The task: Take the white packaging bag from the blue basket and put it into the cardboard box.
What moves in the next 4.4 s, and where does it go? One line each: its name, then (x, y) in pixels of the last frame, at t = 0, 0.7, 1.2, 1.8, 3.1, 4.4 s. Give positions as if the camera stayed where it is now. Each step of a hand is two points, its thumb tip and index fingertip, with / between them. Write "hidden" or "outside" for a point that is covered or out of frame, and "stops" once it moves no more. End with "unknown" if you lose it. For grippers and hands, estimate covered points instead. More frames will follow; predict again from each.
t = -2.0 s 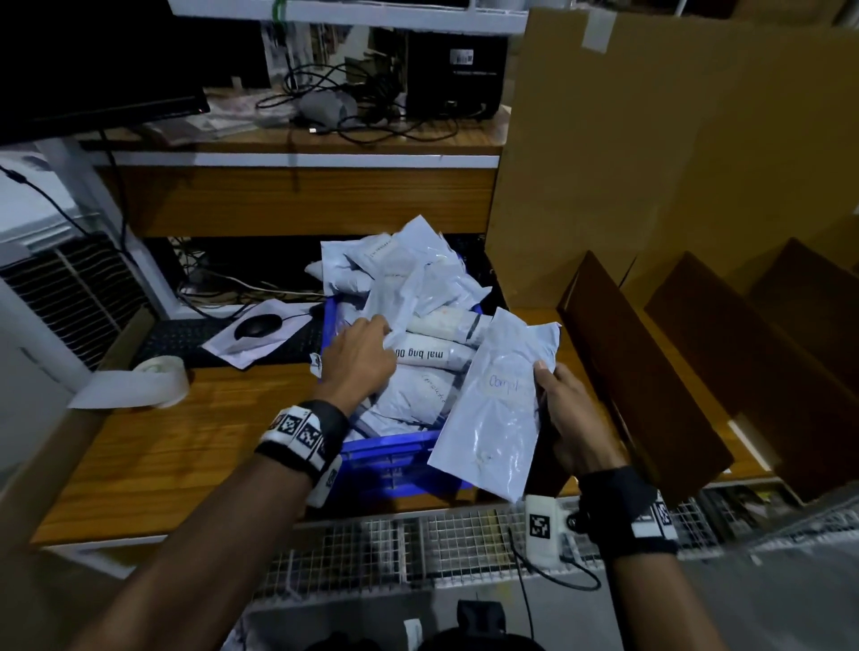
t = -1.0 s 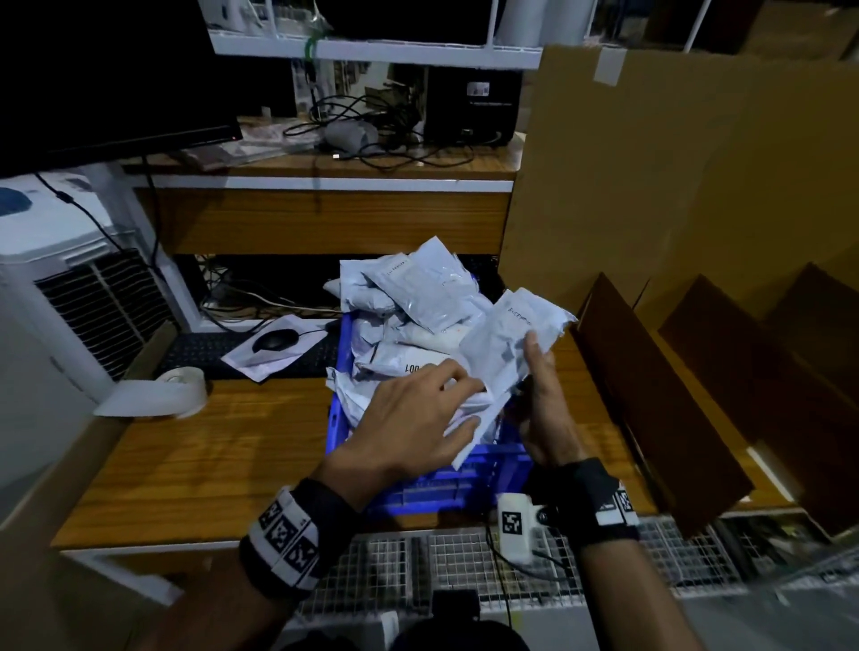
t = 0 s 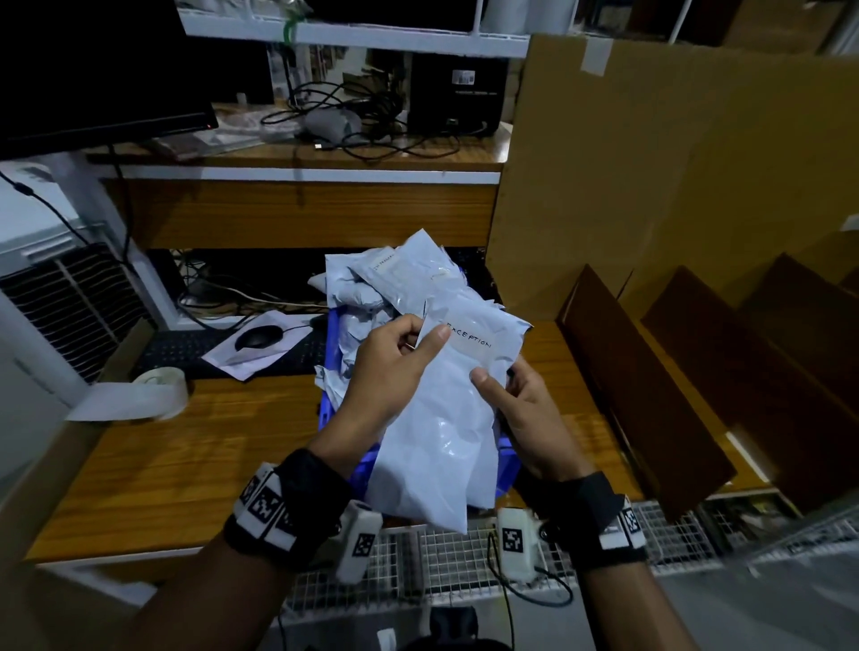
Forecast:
long white bag marked Completed: (489, 436) (594, 500) (809, 601) outside (734, 348) (738, 351)
long white bag marked Exception: (436, 416) (480, 464) (709, 581) outside (796, 359) (802, 378)
left hand: (448, 322)/(437, 345) (465, 367)/(462, 399) (710, 466)/(702, 480) outside (770, 307)/(762, 319) (772, 327)/(764, 336)
right hand: (478, 372)/(473, 344) (652, 487)/(637, 451) outside outside (758, 336)/(734, 324) (713, 370)/(700, 342)

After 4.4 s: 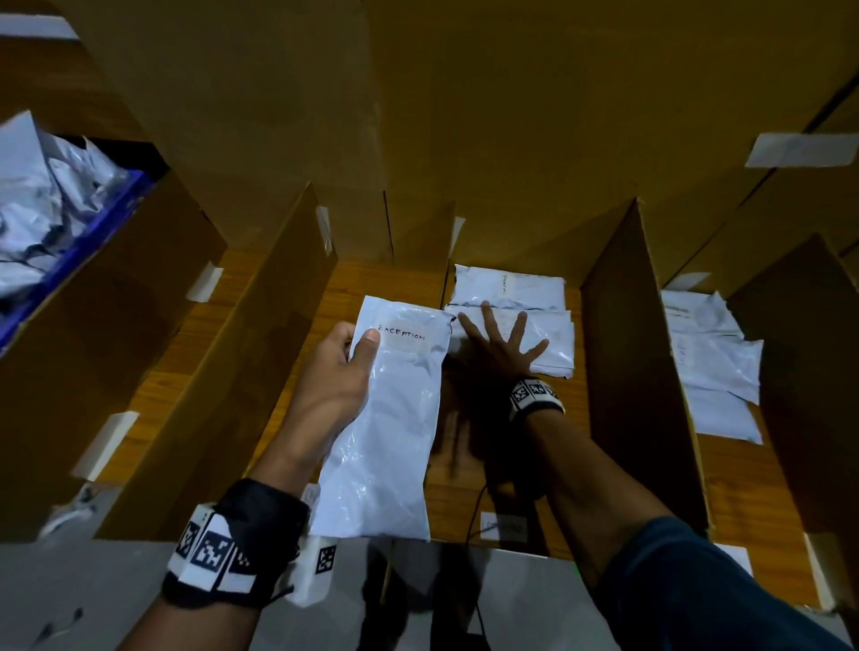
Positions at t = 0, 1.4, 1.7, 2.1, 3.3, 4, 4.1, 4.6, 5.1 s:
long white bag marked Completed: (521, 341) (501, 338) stops
long white bag marked Exception: (385, 419) (787, 565) outside (706, 300) (672, 308) (694, 320) (694, 320) (694, 320) hidden
left hand: (373, 329)/(377, 340) (771, 556)/(753, 523) (755, 438)/(735, 397) (740, 383)/(710, 317) (684, 354)/(669, 291) (706, 408)/(687, 365) (698, 463)/(686, 418) outside outside
right hand: (443, 363)/(462, 320) outside (855, 479)/outside (720, 348)/(736, 274) (640, 318)/(635, 296) (737, 373)/(721, 350) (772, 438)/(756, 412) outside outside

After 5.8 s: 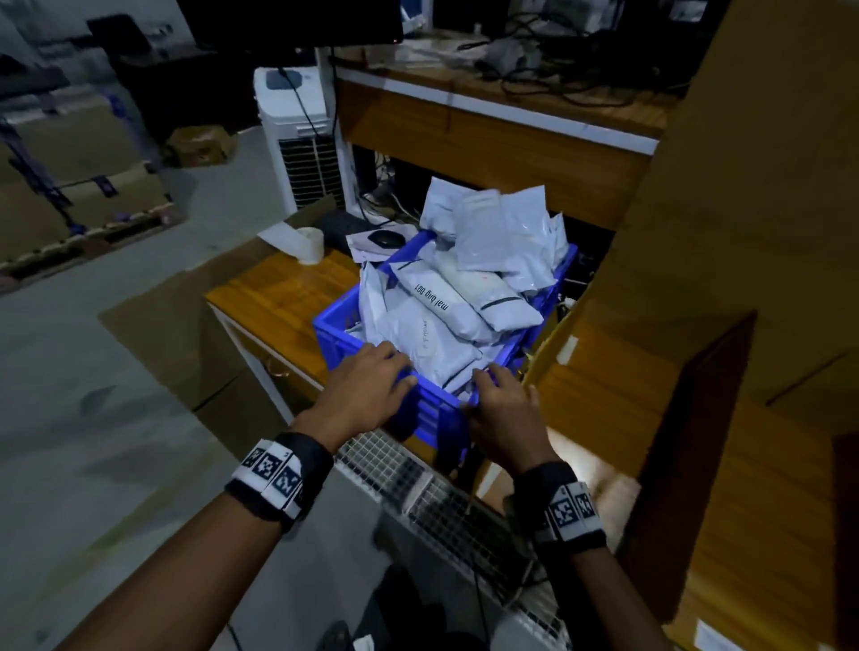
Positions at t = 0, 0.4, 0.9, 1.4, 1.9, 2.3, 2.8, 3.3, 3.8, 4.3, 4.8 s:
small white bag marked Completed: (427, 338) (427, 338) (424, 336) (386, 292) (439, 297) (477, 297) (487, 305) (517, 338) (499, 344) (512, 341) (500, 328)
white bag with barcode label: (440, 299) (440, 299) (440, 299) (440, 299) (440, 299) (440, 299) (440, 299) (447, 312) (446, 319) (424, 295) (438, 302)
left hand: (413, 379)/(405, 372) (410, 331)/(401, 308) (406, 329)/(401, 310) (370, 268)/(381, 255) (414, 258)/(433, 243) (428, 296)/(451, 259) (437, 337)/(472, 300) (435, 286)/(427, 282) (433, 299)/(393, 264) (411, 291)/(416, 280) (397, 304)/(427, 282)
right hand: (465, 410)/(478, 377) (461, 395)/(481, 358) (461, 402)/(472, 331) (393, 354)/(458, 294) (448, 345)/(465, 316) (525, 307)/(562, 283) (557, 271)/(585, 259) (527, 318)/(545, 309) (506, 321)/(522, 313) (516, 317)/(535, 310) (502, 312)/(520, 293)

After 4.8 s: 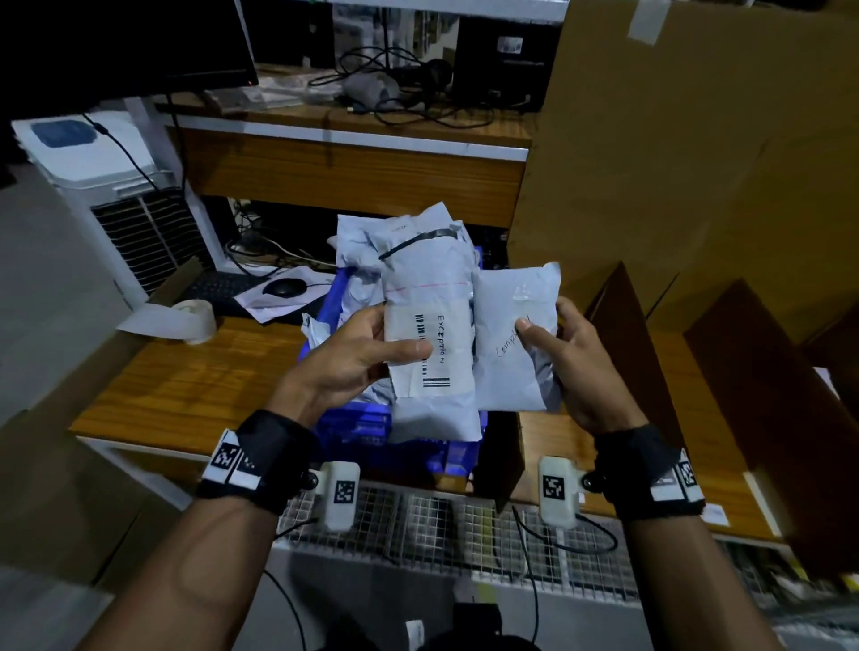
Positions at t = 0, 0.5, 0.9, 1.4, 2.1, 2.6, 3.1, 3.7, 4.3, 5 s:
small white bag marked Completed: (515, 337) (634, 435) outside outside outside (812, 423) (816, 428) (787, 423) (797, 429) (797, 429)
white bag with barcode label: (429, 333) (547, 396) (800, 531) outside outside outside outside outside outside outside
left hand: (426, 348)/(433, 318) (538, 398)/(547, 373) (754, 503)/(738, 465) outside outside/(850, 348) (835, 340)/(812, 335) (849, 351)/(805, 342) outside/(828, 363) outside outside
right hand: (522, 322)/(523, 301) (663, 443)/(655, 395) outside outside outside (816, 416)/(797, 401) (797, 461)/(797, 416) (770, 434)/(760, 390) (819, 386)/(816, 365) outside

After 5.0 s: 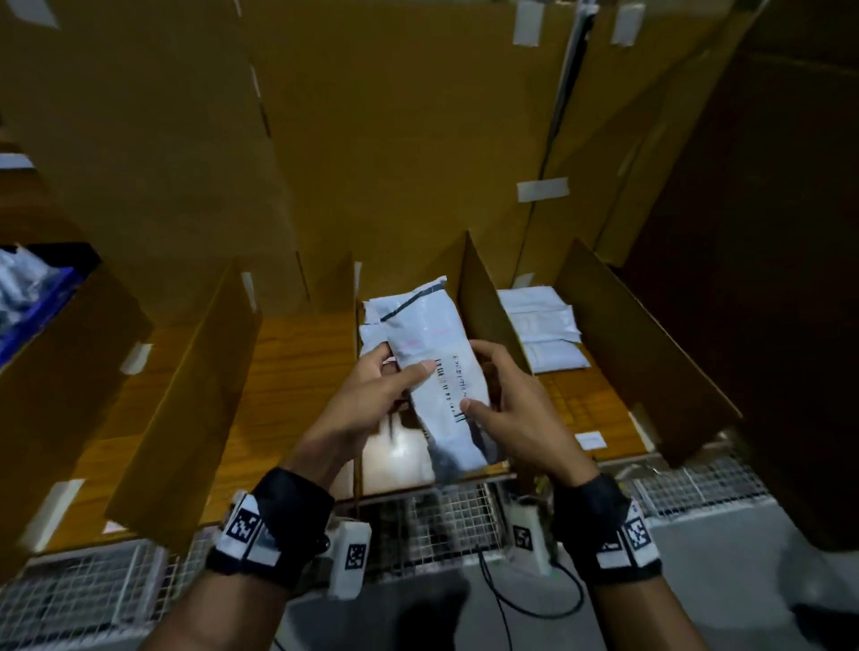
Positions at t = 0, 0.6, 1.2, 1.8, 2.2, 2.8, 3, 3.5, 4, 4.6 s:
white bag with barcode label: (436, 377) (609, 360) (551, 340) (550, 345) (546, 348) (551, 347) (554, 345) (554, 345) hidden hidden
left hand: (435, 364)/(429, 346) (557, 368)/(538, 357) (540, 326)/(514, 289) (526, 333)/(511, 290) (521, 336)/(508, 292) (532, 335)/(514, 297) (534, 336)/(516, 300) (376, 451)/(369, 428) outside outside
right hand: (462, 401)/(468, 343) (614, 418)/(634, 342) (561, 369)/(550, 322) (529, 379)/(517, 335) (519, 374)/(513, 339) (524, 383)/(509, 345) (524, 360)/(515, 332) (468, 424)/(466, 416) (36, 563)/(41, 542) outside

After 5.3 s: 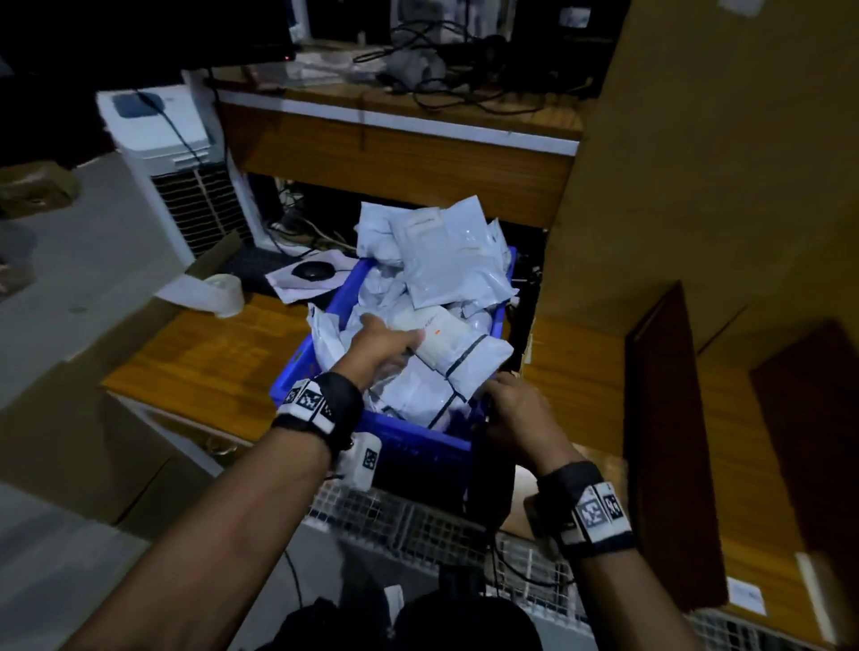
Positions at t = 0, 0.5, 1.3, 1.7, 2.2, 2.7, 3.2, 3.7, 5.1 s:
white bag with black stripe and red dot: (452, 345) (452, 346) (432, 357) (445, 359) (491, 334) (513, 317) (518, 289) (494, 306) (530, 315)
white bag marked In Progress: (428, 256) (428, 256) (428, 256) (428, 256) (428, 265) (437, 285) (422, 282) (394, 316) (430, 281)
left hand: (425, 336)/(381, 332) (409, 342)/(404, 345) (422, 359)/(418, 358) (420, 373)/(429, 353) (421, 269)/(407, 282) (414, 304)/(420, 285) (392, 303)/(401, 281) (383, 302)/(399, 280) (399, 255)/(406, 267)
right hand: (475, 431)/(475, 405) (476, 433)/(475, 408) (444, 426)/(466, 367) (441, 379)/(454, 348) (487, 335)/(493, 323) (512, 318)/(518, 305) (520, 296)/(521, 280) (501, 305)/(488, 281) (532, 321)/(529, 296)

